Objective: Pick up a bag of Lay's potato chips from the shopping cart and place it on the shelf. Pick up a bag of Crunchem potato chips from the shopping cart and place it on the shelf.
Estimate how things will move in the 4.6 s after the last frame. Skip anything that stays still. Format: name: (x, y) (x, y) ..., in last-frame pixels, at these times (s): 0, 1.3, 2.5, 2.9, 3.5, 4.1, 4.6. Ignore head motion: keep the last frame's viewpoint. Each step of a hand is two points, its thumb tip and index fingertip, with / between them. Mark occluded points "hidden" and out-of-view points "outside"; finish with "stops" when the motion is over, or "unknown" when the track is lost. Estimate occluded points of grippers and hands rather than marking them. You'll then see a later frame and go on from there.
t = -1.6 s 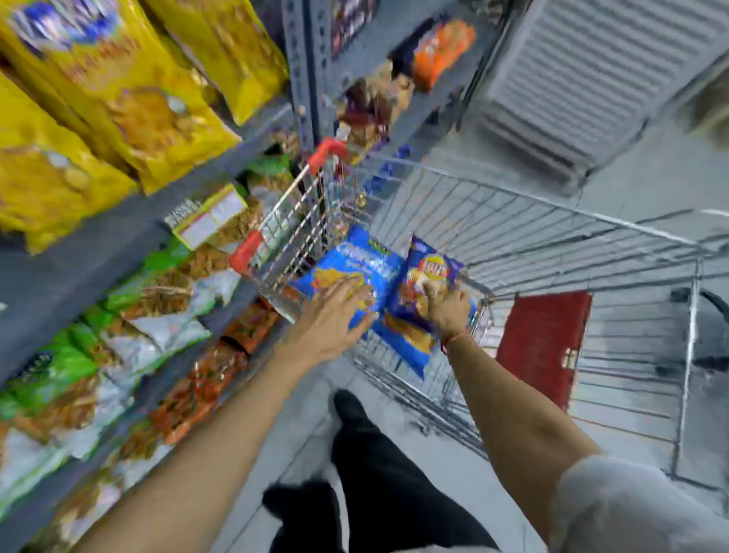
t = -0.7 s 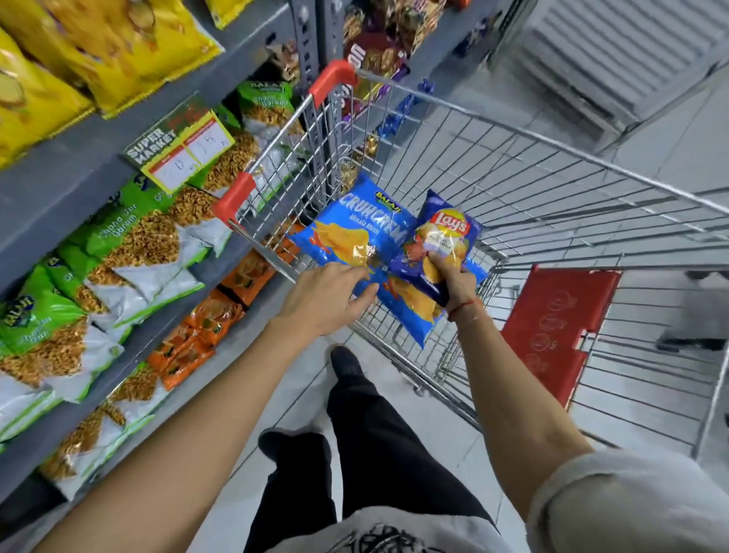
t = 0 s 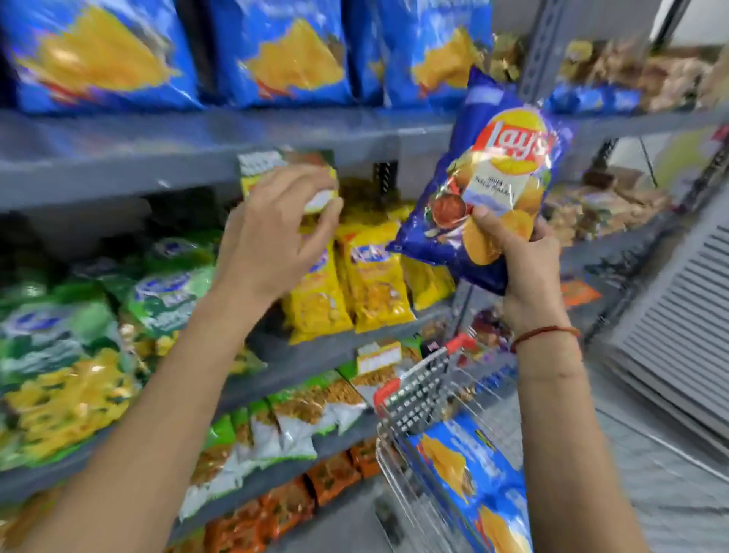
dark blue Lay's chips bag: (487, 186) outside hidden hidden hidden hidden hidden
blue Balaji Crunchem chips bag: (459, 458) (459, 458) (459, 458) (461, 463) (471, 454) (528, 327) (490, 61)
left hand: (335, 199)/(331, 186) outside (466, 448)/(459, 420) (460, 436)/(440, 423) (462, 438)/(455, 439) (506, 320)/(489, 310) (454, 57)/(425, 40)
right hand: (472, 206)/(483, 199) outside (497, 457)/(516, 477) (474, 462)/(476, 490) (483, 458)/(500, 469) (540, 340)/(558, 331) (515, 83)/(544, 54)

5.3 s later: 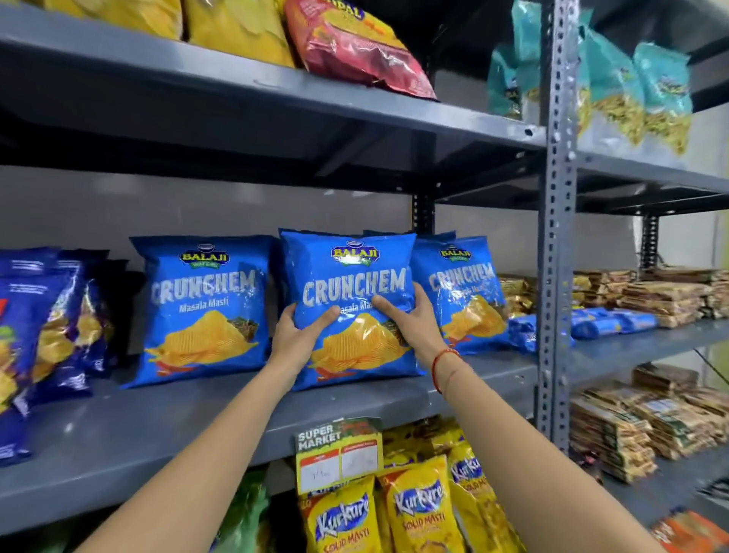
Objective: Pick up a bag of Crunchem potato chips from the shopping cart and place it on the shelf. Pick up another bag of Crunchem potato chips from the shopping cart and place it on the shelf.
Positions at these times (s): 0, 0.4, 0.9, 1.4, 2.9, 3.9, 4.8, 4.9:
blue Balaji Crunchem chips bag: outside outside outside outside outside (370, 333) (202, 324) (204, 322)
left hand: (339, 309)/(315, 302) (347, 318)/(306, 289) outside outside outside (333, 382)/(312, 337) (176, 347)/(154, 341) (171, 351)/(134, 335)
right hand: (371, 300)/(389, 288) (404, 319)/(427, 306) outside outside outside (393, 361)/(417, 332) (213, 321)/(257, 305) (216, 321)/(272, 298)

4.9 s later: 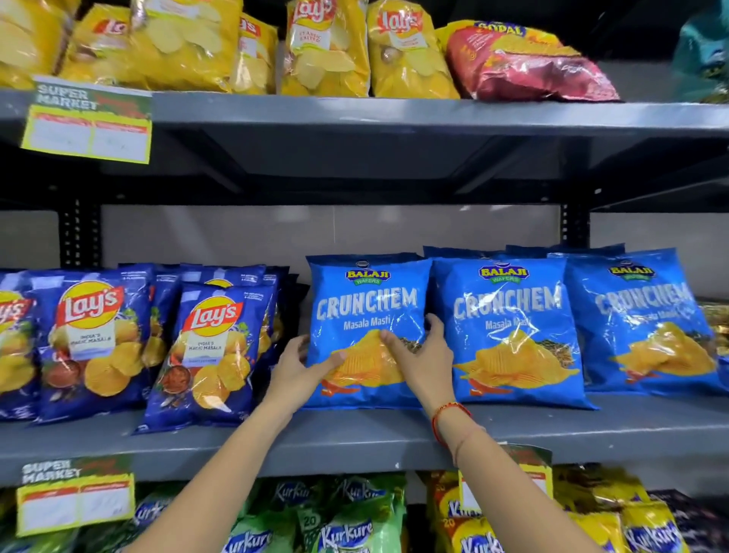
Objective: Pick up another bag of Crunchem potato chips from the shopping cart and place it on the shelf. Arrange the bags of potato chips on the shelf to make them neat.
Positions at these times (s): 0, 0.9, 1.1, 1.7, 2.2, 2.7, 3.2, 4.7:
dark blue Lay's chips bag: (207, 353) (212, 348) (214, 328) (205, 330) stops
left hand: (345, 353)/(314, 337) (184, 447)/(137, 429) (184, 446)/(135, 446) (180, 447)/(136, 446) (234, 405)/(212, 383) (330, 315)/(310, 319) (358, 331)/(340, 312) (503, 321)/(454, 307)
right hand: (381, 330)/(424, 313) (181, 393)/(231, 368) (186, 384)/(227, 353) (182, 385)/(240, 353) (256, 338)/(289, 316) (394, 312)/(425, 313) (379, 319)/(398, 303) (561, 298)/(557, 312)

